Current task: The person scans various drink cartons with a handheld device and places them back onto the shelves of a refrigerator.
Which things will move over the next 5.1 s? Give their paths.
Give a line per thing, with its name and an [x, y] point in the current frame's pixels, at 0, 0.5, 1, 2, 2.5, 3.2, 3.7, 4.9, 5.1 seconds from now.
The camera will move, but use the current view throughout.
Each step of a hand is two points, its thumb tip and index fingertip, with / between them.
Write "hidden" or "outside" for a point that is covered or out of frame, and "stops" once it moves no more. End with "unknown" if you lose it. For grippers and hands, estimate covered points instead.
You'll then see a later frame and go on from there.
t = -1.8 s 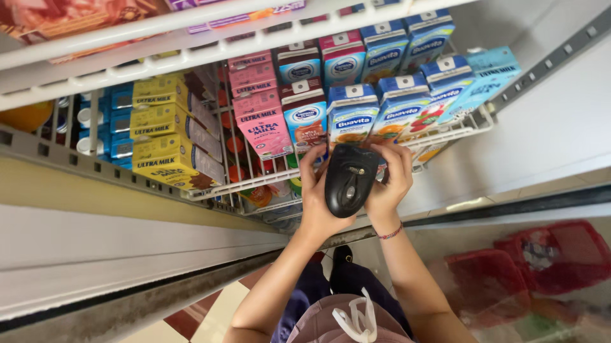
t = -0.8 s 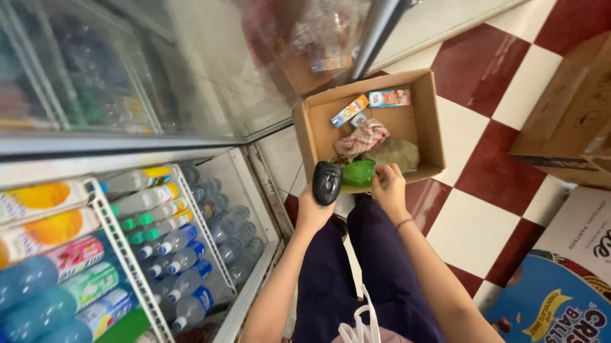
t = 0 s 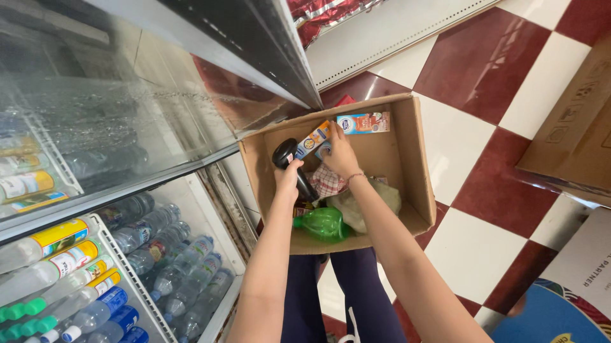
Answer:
black handheld barcode scanner: [286, 157] [295, 152] [287, 151] [194, 300] outside outside outside hidden hidden
Buavita orange juice carton: [313, 139] [323, 138] [323, 147] [312, 251] [298, 251] outside outside hidden hidden
left hand: [301, 161]/[296, 157] [310, 157]/[306, 152] [303, 158]/[298, 153] [239, 337]/[226, 292] outside outside outside unknown
right hand: [325, 151]/[334, 122] [331, 129]/[342, 128] [334, 157]/[334, 144] [308, 329]/[291, 254] [270, 322]/[282, 251] outside outside unknown

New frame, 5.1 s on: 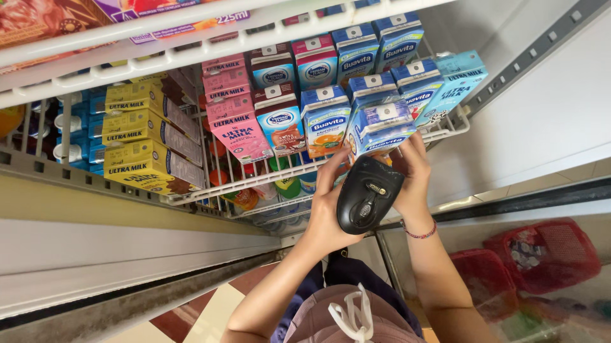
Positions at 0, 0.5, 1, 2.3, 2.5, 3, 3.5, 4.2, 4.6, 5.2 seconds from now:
black handheld barcode scanner: [368, 195] [377, 188] [377, 181] [357, 224] [364, 261] outside outside outside outside outside
Buavita orange juice carton: [382, 131] [389, 128] [376, 117] [286, 106] stops
red and white checkered cloth: outside outside outside outside outside outside outside outside [413, 329] [413, 329]
left hand: [371, 211]/[367, 177] [379, 206]/[368, 156] [377, 202]/[365, 145] [361, 239]/[358, 209] [371, 276]/[373, 257] outside outside outside outside outside
right hand: [370, 156]/[382, 125] [377, 158]/[390, 128] [378, 150]/[392, 124] [372, 207]/[394, 185] [381, 265]/[400, 249] outside outside outside outside outside

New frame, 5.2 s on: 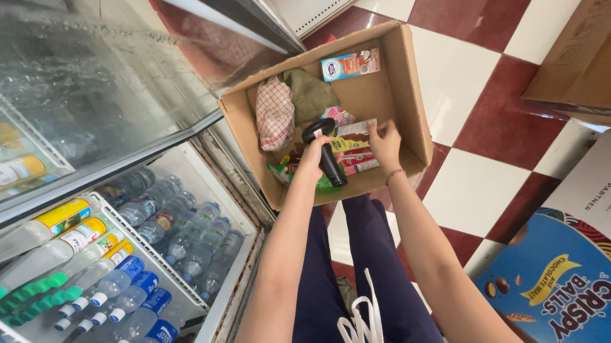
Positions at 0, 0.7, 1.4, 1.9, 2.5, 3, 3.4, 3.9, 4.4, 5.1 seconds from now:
black handheld barcode scanner: [320, 134] [289, 199] outside outside outside outside outside outside outside outside
yellow Ultra Milk carton: [351, 137] [333, 229] outside outside outside outside outside outside outside outside
left hand: [328, 137]/[332, 140] [307, 235]/[303, 214] outside outside outside outside outside outside outside outside
right hand: [370, 124]/[380, 131] [342, 255]/[329, 218] outside/[207, 330] outside/[191, 298] outside outside outside outside outside outside

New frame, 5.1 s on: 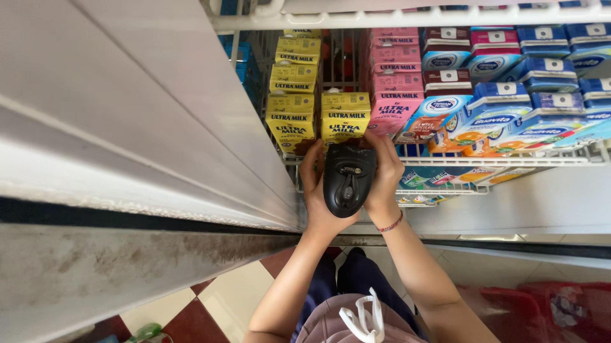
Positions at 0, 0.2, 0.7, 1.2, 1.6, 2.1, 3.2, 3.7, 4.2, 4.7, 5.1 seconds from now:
black handheld barcode scanner: [348, 178] [348, 183] [423, 252] outside outside outside outside outside outside outside outside
yellow Ultra Milk carton: [345, 118] [341, 119] [273, 88] stops
left hand: [357, 186]/[345, 157] [364, 188]/[353, 164] [434, 268]/[436, 249] outside outside outside outside outside outside outside outside
right hand: [355, 153]/[365, 131] [360, 157]/[370, 130] [452, 251]/[471, 247] outside outside outside outside outside outside outside outside

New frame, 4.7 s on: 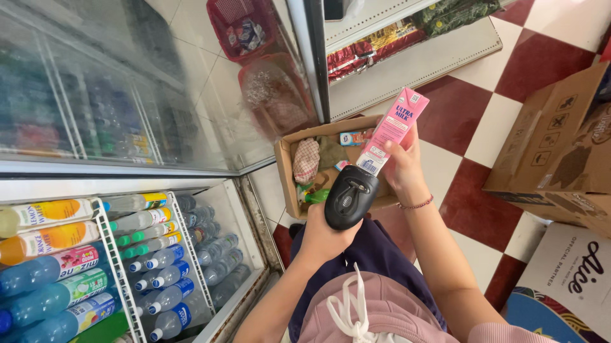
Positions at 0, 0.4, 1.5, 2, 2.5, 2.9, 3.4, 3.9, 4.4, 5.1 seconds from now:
black handheld barcode scanner: [350, 197] [315, 187] outside outside outside outside outside outside outside outside
pink Ultra Milk carton: [392, 131] [354, 151] outside outside outside outside outside outside outside outside
left hand: [362, 217]/[357, 209] [338, 210]/[328, 186] outside outside outside outside outside outside outside outside
right hand: [384, 142]/[393, 113] [353, 169]/[364, 121] outside outside outside outside outside outside outside outside

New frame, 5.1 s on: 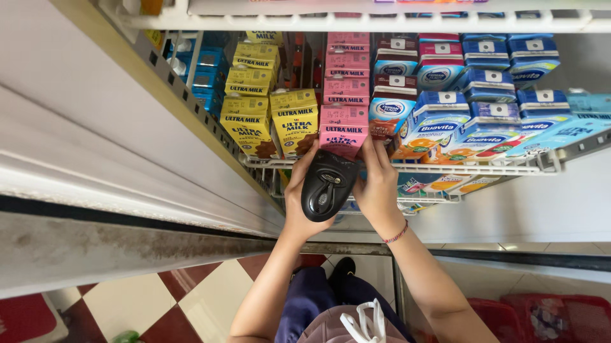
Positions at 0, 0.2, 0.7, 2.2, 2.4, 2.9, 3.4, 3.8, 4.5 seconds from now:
black handheld barcode scanner: [328, 185] [333, 190] [387, 304] outside outside outside outside outside outside
pink Ultra Milk carton: [343, 131] [346, 131] [321, 140] hidden hidden hidden hidden hidden hidden
left hand: [340, 191]/[333, 159] [343, 197]/[337, 165] [391, 315]/[396, 303] outside outside outside outside outside outside
right hand: [359, 169]/[364, 128] [357, 170]/[369, 131] [413, 308]/[427, 296] outside outside outside outside outside outside

